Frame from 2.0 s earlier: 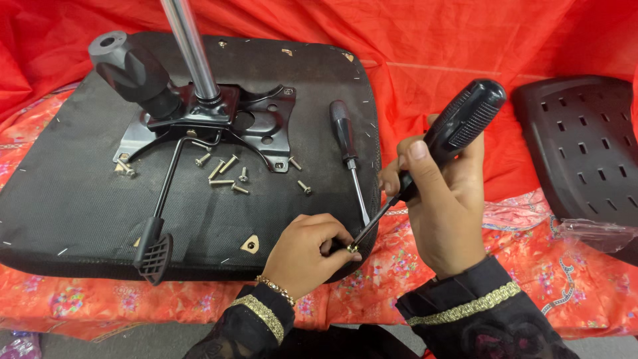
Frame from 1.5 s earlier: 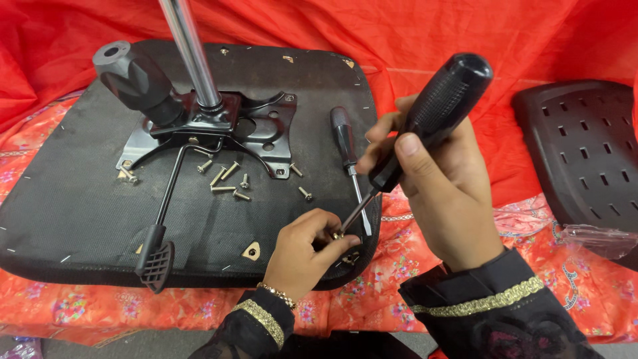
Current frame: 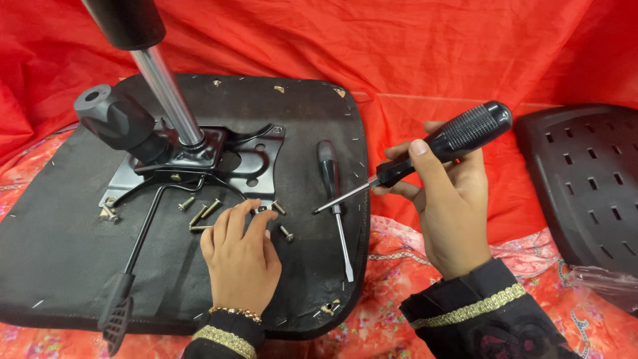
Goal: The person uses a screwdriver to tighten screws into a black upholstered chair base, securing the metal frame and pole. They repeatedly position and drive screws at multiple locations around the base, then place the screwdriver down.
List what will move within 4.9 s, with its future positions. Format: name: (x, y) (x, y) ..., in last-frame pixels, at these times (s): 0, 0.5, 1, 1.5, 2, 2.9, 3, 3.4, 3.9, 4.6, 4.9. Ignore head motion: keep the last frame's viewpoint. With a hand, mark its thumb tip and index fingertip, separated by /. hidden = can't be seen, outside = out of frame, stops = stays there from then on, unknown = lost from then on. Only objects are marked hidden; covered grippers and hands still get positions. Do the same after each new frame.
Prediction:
large black-handled screwdriver: (419, 158) (457, 106) (421, 48) (396, 51) (369, 26) (359, 8) (361, 11) (349, 16) (349, 23) (355, 23) (345, 24)
left hand: (264, 237)/(270, 216) (316, 205)/(314, 187) (331, 135)/(317, 124) (334, 135)/(321, 134) (326, 123)/(314, 126) (372, 5)/outside (373, 11)/outside (364, 14)/outside (332, 53)/(333, 74) (344, 82)/(338, 81) (344, 82)/(337, 84)
right hand: (422, 146)/(431, 129) (451, 103)/(469, 93) (408, 53)/(432, 42) (383, 57)/(402, 42) (361, 38)/(368, 27) (350, 30)/(355, 22) (348, 35)/(354, 21) (344, 38)/(349, 17) (346, 43)/(353, 25) (343, 40)/(345, 26) (341, 43)/(347, 28)

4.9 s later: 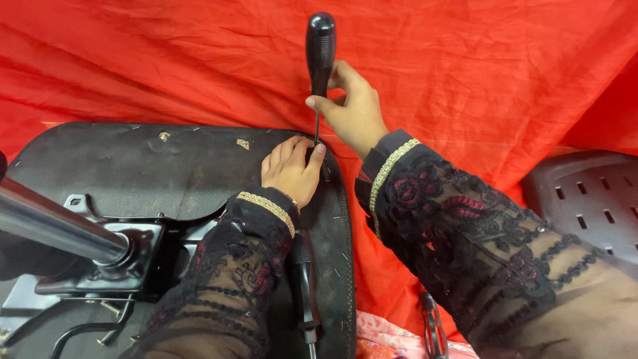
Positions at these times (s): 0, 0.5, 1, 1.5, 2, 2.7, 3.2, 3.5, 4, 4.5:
large black-handled screwdriver: (319, 72) (312, 68) (316, 67) (313, 70) (332, 68) (354, 70) (327, 69) (327, 67) (321, 73) (346, 70)
left hand: (321, 150)/(312, 145) (322, 149)/(313, 142) (322, 150)/(312, 138) (323, 150)/(311, 140) (324, 149)/(311, 140) (324, 151)/(310, 143) (328, 151)/(311, 138) (326, 152)/(311, 144) (328, 155)/(311, 142) (331, 159)/(313, 140)
right hand: (313, 102)/(322, 77) (306, 100)/(319, 79) (306, 104)/(322, 78) (299, 109)/(312, 82) (305, 104)/(322, 89) (321, 111)/(336, 94) (316, 107)/(319, 103) (320, 114)/(324, 101) (312, 118)/(316, 106) (322, 113)/(327, 109)

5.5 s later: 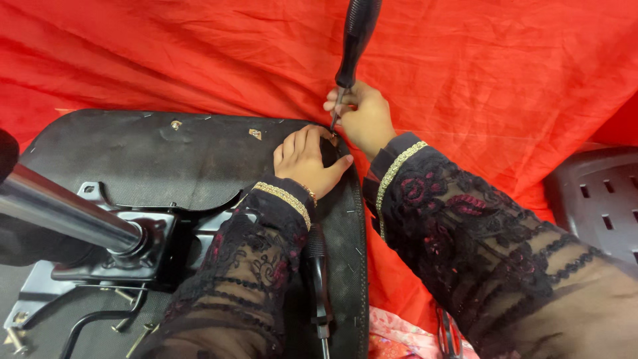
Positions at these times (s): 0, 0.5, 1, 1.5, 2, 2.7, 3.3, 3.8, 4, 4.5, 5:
large black-handled screwdriver: (350, 58) (354, 61) (365, 61) (355, 65) (337, 59) (360, 60) (372, 63) (363, 67) (361, 64) (352, 62) (349, 62)
right hand: (339, 107)/(336, 86) (339, 110)/(341, 97) (339, 107)/(345, 102) (339, 110)/(343, 87) (333, 103)/(328, 92) (342, 108)/(343, 92) (342, 111)/(347, 98) (339, 113)/(340, 104) (338, 112)/(336, 107) (339, 111)/(334, 112) (334, 111)/(331, 104)

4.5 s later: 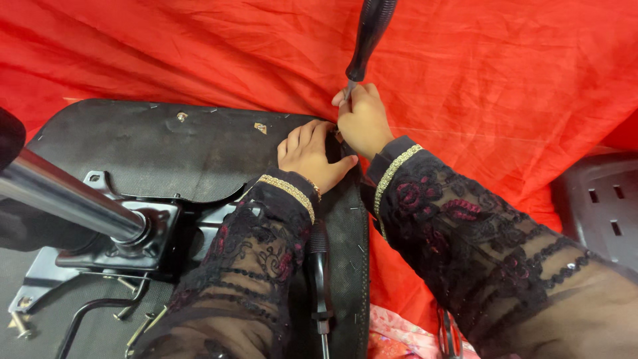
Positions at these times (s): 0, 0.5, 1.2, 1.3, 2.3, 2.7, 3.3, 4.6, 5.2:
large black-handled screwdriver: (361, 54) (358, 53) (366, 53) (366, 52) (371, 54) (360, 50) (380, 56) (355, 39) (366, 40)
right hand: (346, 103)/(340, 105) (340, 104)/(338, 97) (344, 108)/(345, 97) (344, 106)/(346, 96) (338, 101)/(347, 95) (339, 101)/(339, 93) (344, 106)/(349, 98) (346, 96)/(341, 83) (343, 100)/(350, 87)

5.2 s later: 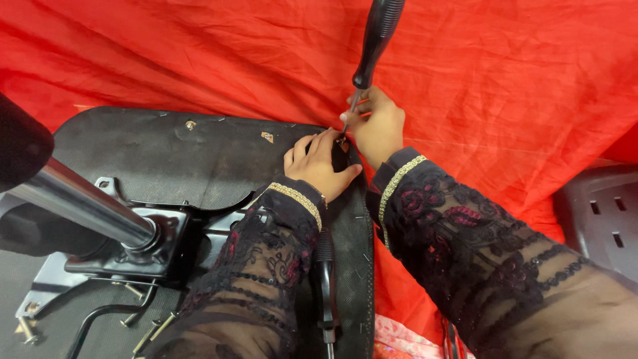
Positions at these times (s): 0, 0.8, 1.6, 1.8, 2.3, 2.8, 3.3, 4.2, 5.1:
large black-handled screwdriver: (369, 59) (358, 57) (375, 65) (368, 66) (358, 63) (351, 59) (372, 63) (352, 59) (378, 61)
left hand: (359, 169)/(337, 130) (343, 149)/(334, 139) (343, 143)/(332, 133) (336, 140)/(335, 132) (340, 138)/(333, 131) (339, 133)/(334, 126) (340, 140)/(332, 131) stops
right hand: (347, 115)/(354, 102) (347, 114)/(343, 101) (334, 121)/(349, 113) (339, 114)/(347, 102) (333, 116)/(342, 108) (341, 107)/(340, 98) (345, 107)/(352, 95) (343, 107)/(340, 97) (348, 106)/(352, 95)

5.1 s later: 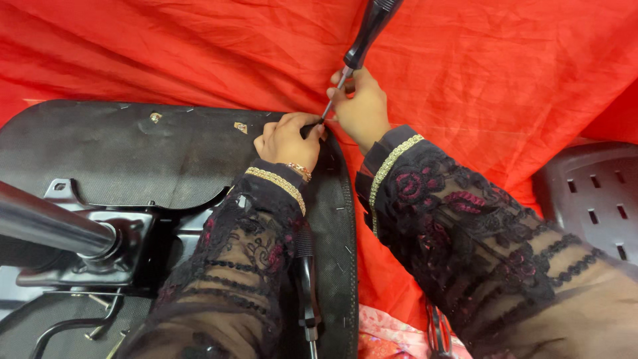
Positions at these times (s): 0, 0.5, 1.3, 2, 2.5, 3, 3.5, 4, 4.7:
large black-handled screwdriver: (363, 41) (346, 43) (332, 45) (340, 45) (333, 42) (336, 39) (338, 36) (314, 40) (336, 39)
left hand: (322, 128)/(319, 121) (323, 130)/(319, 122) (326, 133)/(314, 122) (324, 130)/(315, 123) (328, 129)/(315, 123) (312, 115)/(309, 103) (340, 68)/(329, 37) (325, 75)/(322, 31) (326, 74)/(326, 46)
right hand: (332, 92)/(337, 80) (326, 95)/(328, 86) (317, 95)/(321, 80) (321, 94)/(321, 83) (322, 94)/(317, 85) (325, 90)/(322, 78) (333, 89)/(329, 75) (325, 86)/(324, 83) (326, 88)/(329, 87)

